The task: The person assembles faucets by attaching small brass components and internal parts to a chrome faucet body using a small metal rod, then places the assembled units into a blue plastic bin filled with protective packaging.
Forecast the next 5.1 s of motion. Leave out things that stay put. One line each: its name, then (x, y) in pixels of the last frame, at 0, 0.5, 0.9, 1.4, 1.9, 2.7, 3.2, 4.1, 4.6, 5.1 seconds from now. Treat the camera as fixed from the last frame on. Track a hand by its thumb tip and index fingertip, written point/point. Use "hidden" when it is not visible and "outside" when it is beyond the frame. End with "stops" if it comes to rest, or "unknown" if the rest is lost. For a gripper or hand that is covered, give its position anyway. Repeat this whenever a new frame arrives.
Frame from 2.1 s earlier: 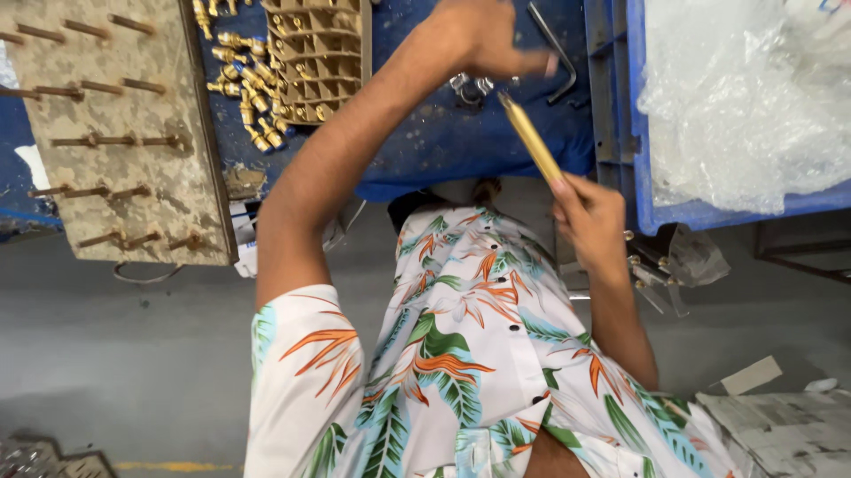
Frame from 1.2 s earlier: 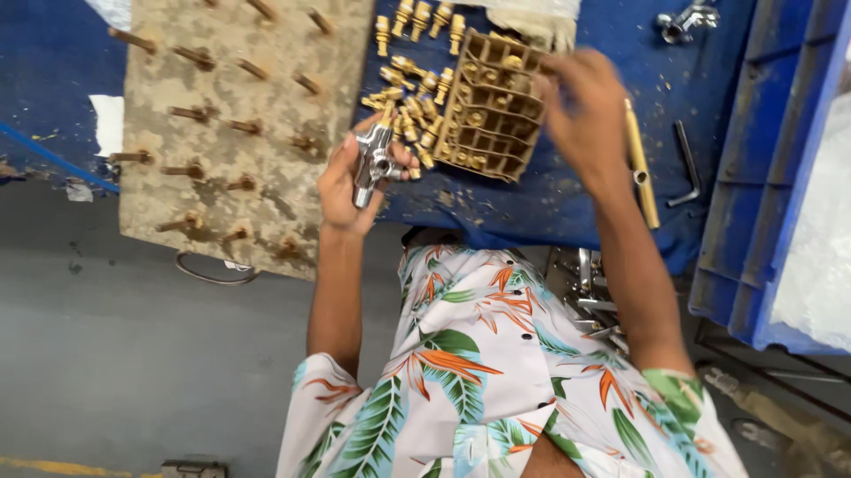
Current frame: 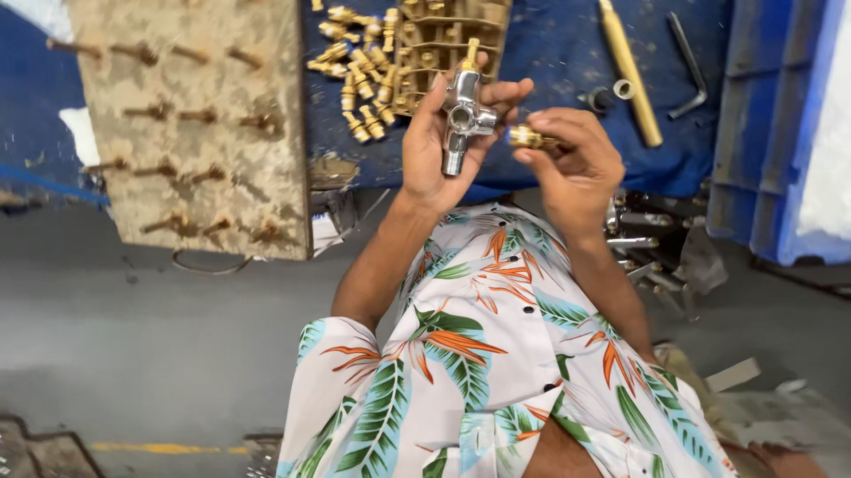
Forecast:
brass rod tool: (630, 73) (630, 73) (630, 73) (630, 73) (630, 73) (630, 73) (630, 73) outside outside (604, 17)
chrome faucet body: (463, 119) (502, 119) (487, 99) (604, 100) (618, 130) (665, 149) (611, 129) outside outside outside
brass valve cartridge: (529, 137) (547, 126) (592, 125) (649, 124) (693, 181) (684, 176) hidden hidden hidden hidden
left hand: (438, 79)/(487, 58) (490, 74)/(534, 50) (474, 48)/(519, 31) (622, 58)/(655, 39) (653, 90)/(681, 84) (696, 114)/(728, 107) (617, 99)/(656, 70) outside outside (596, 27)/(630, 5)
right hand: (523, 148)/(543, 121) (529, 136)/(558, 106) (556, 130)/(576, 101) (624, 146)/(653, 106) (674, 194)/(699, 164) (699, 163)/(684, 169) (642, 145)/(636, 145) (590, 59)/(599, 44) (604, 42)/(625, 21) (602, 46)/(598, 50)

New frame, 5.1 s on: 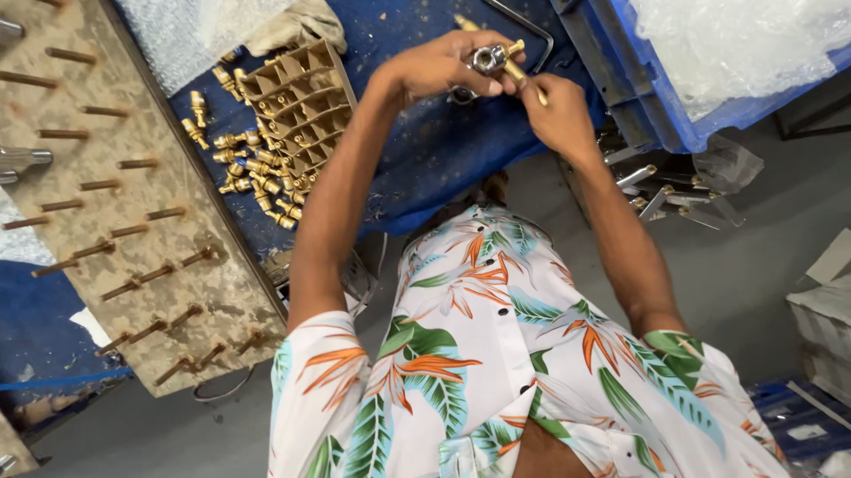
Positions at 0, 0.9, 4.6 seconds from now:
brass rod tool: (509, 66) (537, 179) (589, 127)
chrome faucet body: (485, 60) (485, 74) (513, 80)
left hand: (497, 90)/(522, 51) (523, 57)/(493, 31) (544, 31)/(498, 51)
right hand: (524, 86)/(525, 87) (565, 207)/(565, 191) (613, 162)/(607, 158)

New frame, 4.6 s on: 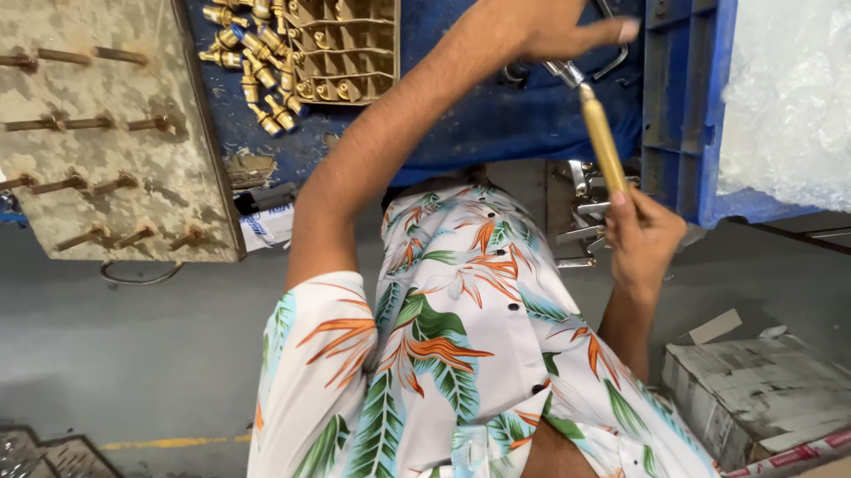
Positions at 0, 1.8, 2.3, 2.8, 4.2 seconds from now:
brass rod tool: (605, 149) (431, 55) stops
chrome faucet body: hidden outside outside outside (358, 41)
right hand: (617, 190)/(609, 184) (547, 75)/(553, 63) (551, 68)/(558, 55) (552, 59)/(562, 49) (344, 103)/(307, 46)

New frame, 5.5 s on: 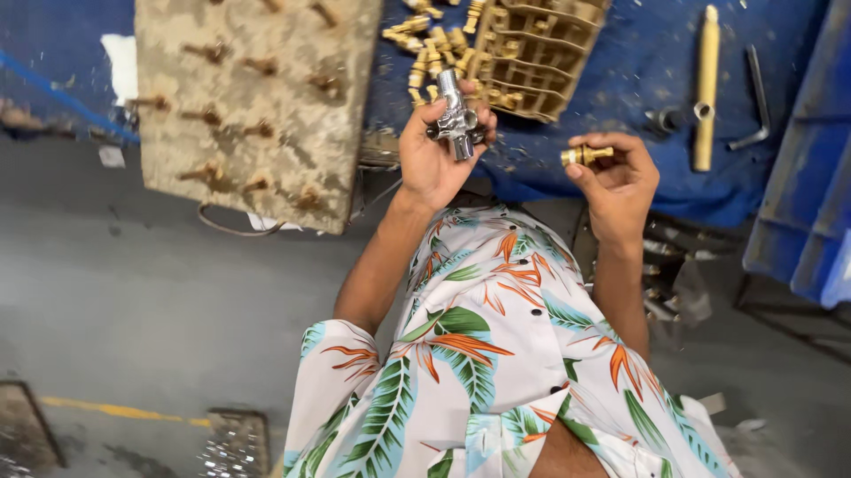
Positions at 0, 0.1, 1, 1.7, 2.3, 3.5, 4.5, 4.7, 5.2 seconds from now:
brass rod tool: (706, 88) (706, 88) (706, 88) (706, 88) (681, 89) (682, 211) (683, 198) (682, 205) (680, 210)
chrome faucet body: (455, 119) (474, 118) (514, 124) (539, 131) (641, 62) (630, 100) (661, 99) (653, 89) (656, 88)
brass valve cartridge: (585, 155) (585, 156) (564, 150) (566, 162) hidden hidden hidden hidden hidden
left hand: (439, 103)/(470, 92) (458, 98)/(487, 92) (522, 108)/(514, 109) (556, 118)/(540, 110) (692, 73)/(668, 47) (690, 72)/(659, 88) (713, 94)/(684, 107) (708, 88)/(675, 87) (708, 101)/(657, 108)
right hand: (571, 165)/(593, 142) (576, 164)/(596, 141) (544, 161)/(570, 139) (579, 141)/(555, 158) (667, 145)/(672, 142) (644, 239)/(641, 225) (635, 224)/(641, 217) (633, 225)/(643, 214) (636, 232)/(650, 222)

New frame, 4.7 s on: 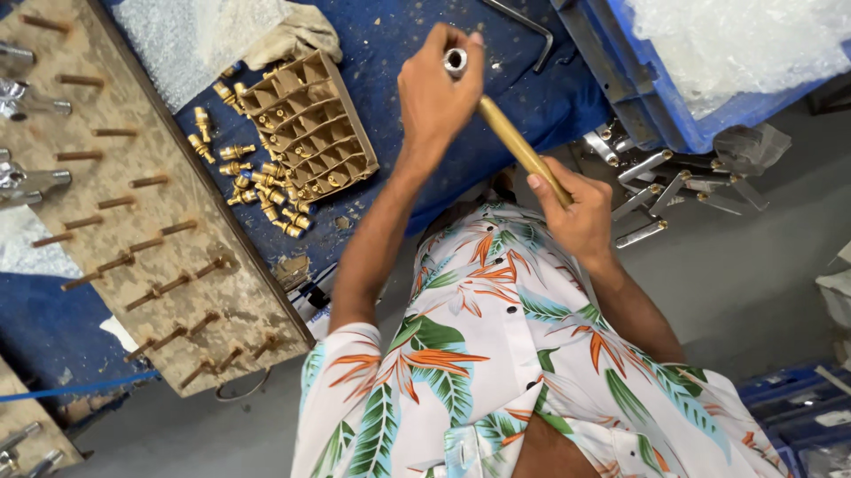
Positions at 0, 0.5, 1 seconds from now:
brass rod tool: (523, 149) (542, 144) (531, 143)
left hand: (478, 35)/(465, 49) (493, 39)/(474, 70) (476, 53)/(458, 65)
right hand: (533, 175)/(542, 156) (555, 171)/(565, 151) (548, 171)/(554, 150)

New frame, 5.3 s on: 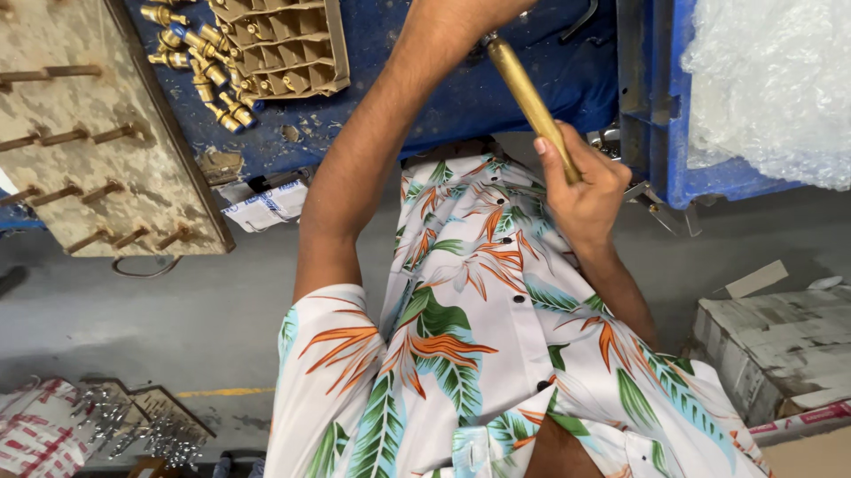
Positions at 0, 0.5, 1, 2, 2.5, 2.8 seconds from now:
brass rod tool: (532, 106) (528, 110) (614, 142) outside (489, 48) (489, 48)
chrome faucet body: hidden hidden (546, 7) (388, 129) (237, 175) (204, 196)
brass valve cartridge: hidden hidden hidden (445, 137) (236, 146) (177, 160)
right hand: (543, 139)/(557, 119) (539, 148)/(552, 126) (611, 185)/(620, 166) (557, 51)/(560, 19) (289, 27)/(276, 1) unknown

